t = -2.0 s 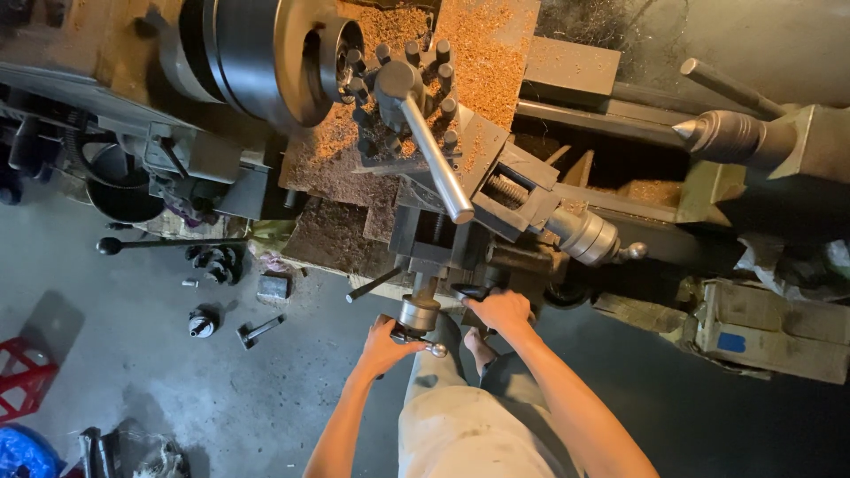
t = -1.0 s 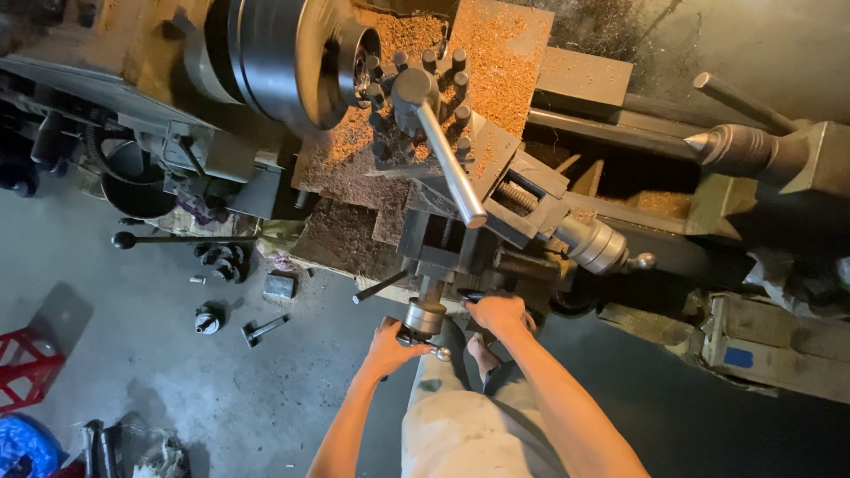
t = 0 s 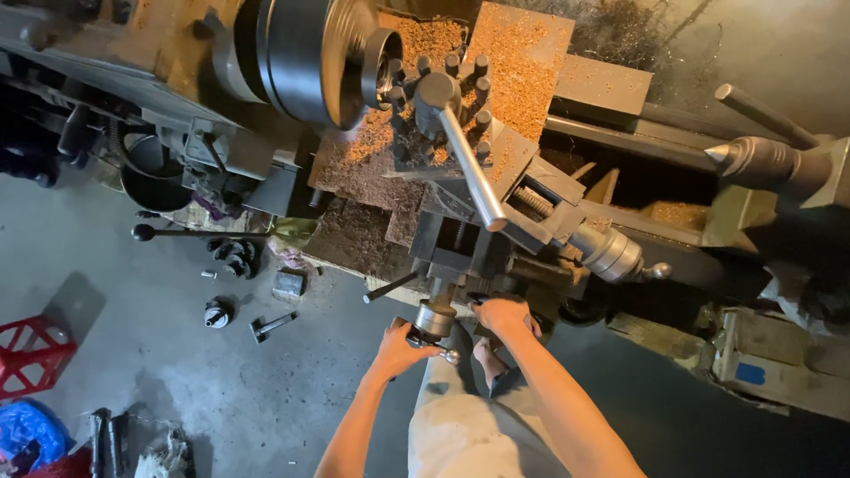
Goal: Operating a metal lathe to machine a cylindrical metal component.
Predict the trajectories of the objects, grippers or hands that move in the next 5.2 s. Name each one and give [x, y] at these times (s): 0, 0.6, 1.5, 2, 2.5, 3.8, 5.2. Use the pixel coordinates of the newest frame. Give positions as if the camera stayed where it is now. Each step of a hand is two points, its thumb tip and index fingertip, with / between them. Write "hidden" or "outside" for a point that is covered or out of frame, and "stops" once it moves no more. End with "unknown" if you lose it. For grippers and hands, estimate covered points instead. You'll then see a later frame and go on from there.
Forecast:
left hand: [438, 353]/[424, 331] [437, 355]/[422, 334] [437, 357]/[422, 339] [438, 360]/[421, 342] [507, 309]/[509, 327] [429, 332]/[404, 324] [432, 334]/[414, 334]
right hand: [476, 308]/[495, 318] [468, 304]/[487, 314] [465, 308]/[483, 313] [466, 310]/[481, 312] [511, 321]/[523, 324] [489, 316]/[523, 329] [482, 311]/[519, 321]

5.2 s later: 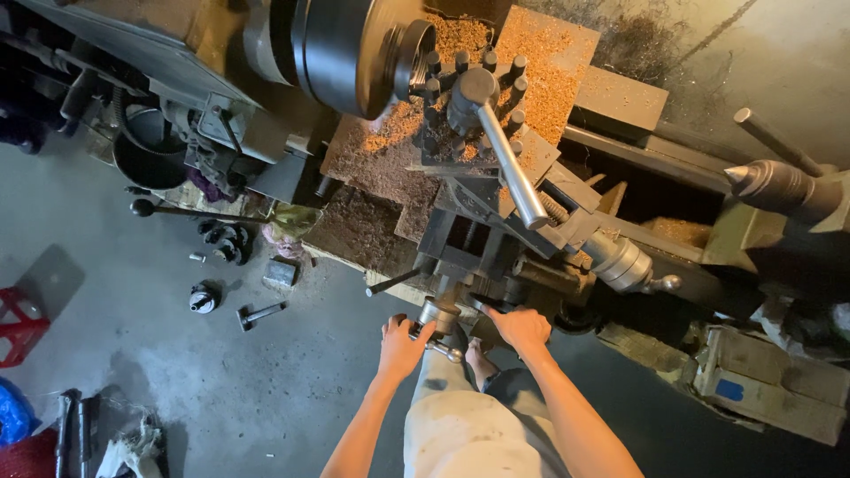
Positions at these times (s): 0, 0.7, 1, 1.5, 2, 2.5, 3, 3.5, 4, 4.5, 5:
left hand: [432, 327]/[413, 326] [431, 328]/[415, 329] [441, 351]/[424, 327] [442, 350]/[422, 326] [491, 334]/[481, 310] [500, 331]/[483, 326] [513, 336]/[500, 330] [497, 336]/[483, 326] [509, 338]/[498, 332] [510, 338]/[500, 330] [505, 335]/[488, 327]
right hand: [483, 308]/[518, 320] [481, 304]/[514, 321] [483, 308]/[516, 320] [531, 314]/[533, 324] [533, 317]/[533, 315] [524, 327]/[519, 315] [522, 323]/[520, 328] [520, 327]/[516, 320] [527, 323]/[530, 317] [518, 325]/[512, 325] [527, 322]/[530, 311]

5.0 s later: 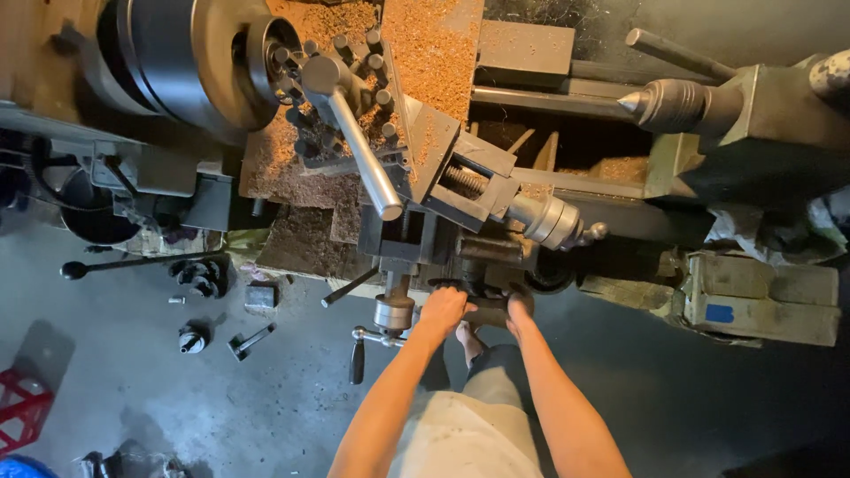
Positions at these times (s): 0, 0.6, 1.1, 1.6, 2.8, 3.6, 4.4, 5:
left hand: [476, 309]/[460, 305] [480, 308]/[478, 303] [475, 312]/[452, 309] [495, 313]/[477, 310] [485, 309]/[481, 303] [485, 309]/[461, 308] [471, 310]/[450, 308] [493, 311]/[476, 303]
right hand: [504, 289]/[505, 278] [496, 293]/[492, 295] [506, 290]/[504, 282] [502, 294]/[495, 298] [500, 293]/[497, 294] [506, 289]/[505, 291] [505, 292]/[504, 287] [501, 289]/[500, 293]

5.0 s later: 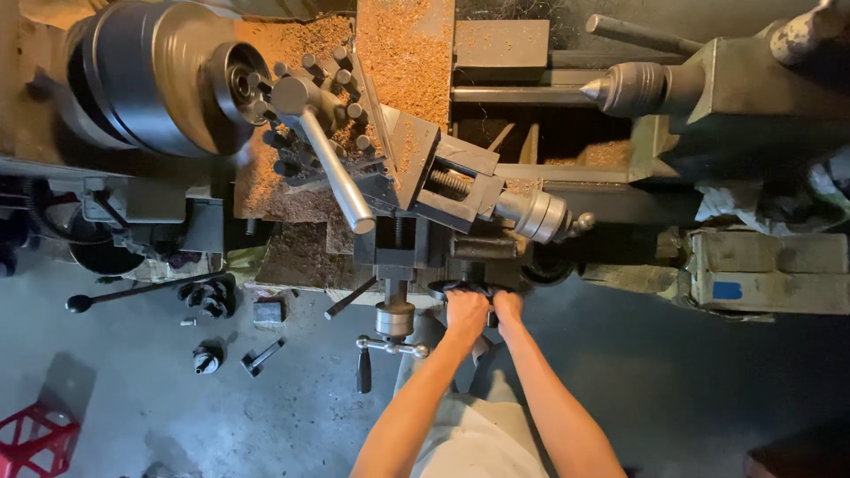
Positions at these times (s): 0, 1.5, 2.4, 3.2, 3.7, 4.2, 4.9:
left hand: [492, 310]/[475, 303] [373, 327]/[344, 312] [422, 322]/[397, 303] [451, 292]/[454, 298] [463, 290]/[470, 301] [463, 293]/[466, 298] [454, 288]/[452, 295]
right hand: [500, 287]/[500, 290] [511, 295]/[517, 293] [491, 305]/[497, 287] [493, 308]/[501, 284] [478, 305]/[487, 296] [466, 305]/[491, 304] [479, 303]/[486, 293]

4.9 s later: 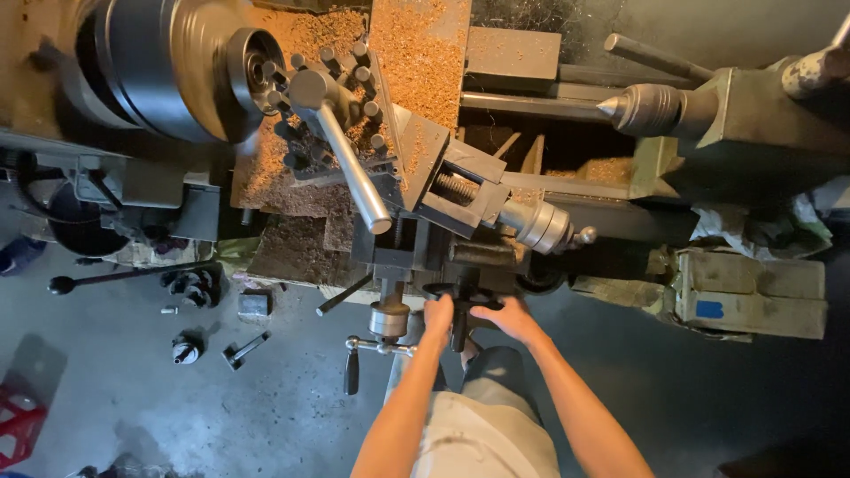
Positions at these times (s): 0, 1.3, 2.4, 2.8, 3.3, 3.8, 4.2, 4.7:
left hand: [448, 294]/[445, 301] [471, 301]/[454, 305] [447, 294]/[453, 298] [464, 296]/[463, 307] [453, 291]/[462, 298] [477, 291]/[472, 299] [464, 293]/[463, 297] [456, 292]/[462, 295]

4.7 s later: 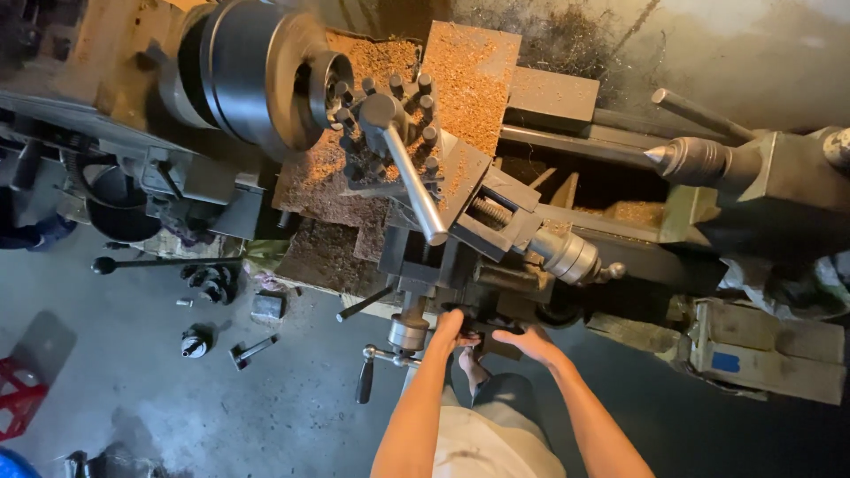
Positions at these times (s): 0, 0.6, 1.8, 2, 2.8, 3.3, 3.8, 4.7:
left hand: [466, 311]/[471, 315] [463, 311]/[466, 326] [400, 349]/[398, 347] [403, 352]/[402, 348] [440, 354]/[437, 347] [431, 357]/[428, 350] [392, 356]/[381, 345] [413, 371]/[375, 338]
right hand: [495, 335]/[501, 324] [485, 331]/[495, 329] [465, 332]/[503, 338] [463, 331]/[501, 338] [459, 326]/[495, 330] [452, 325]/[485, 324] [454, 323]/[481, 326] [462, 324]/[492, 334]

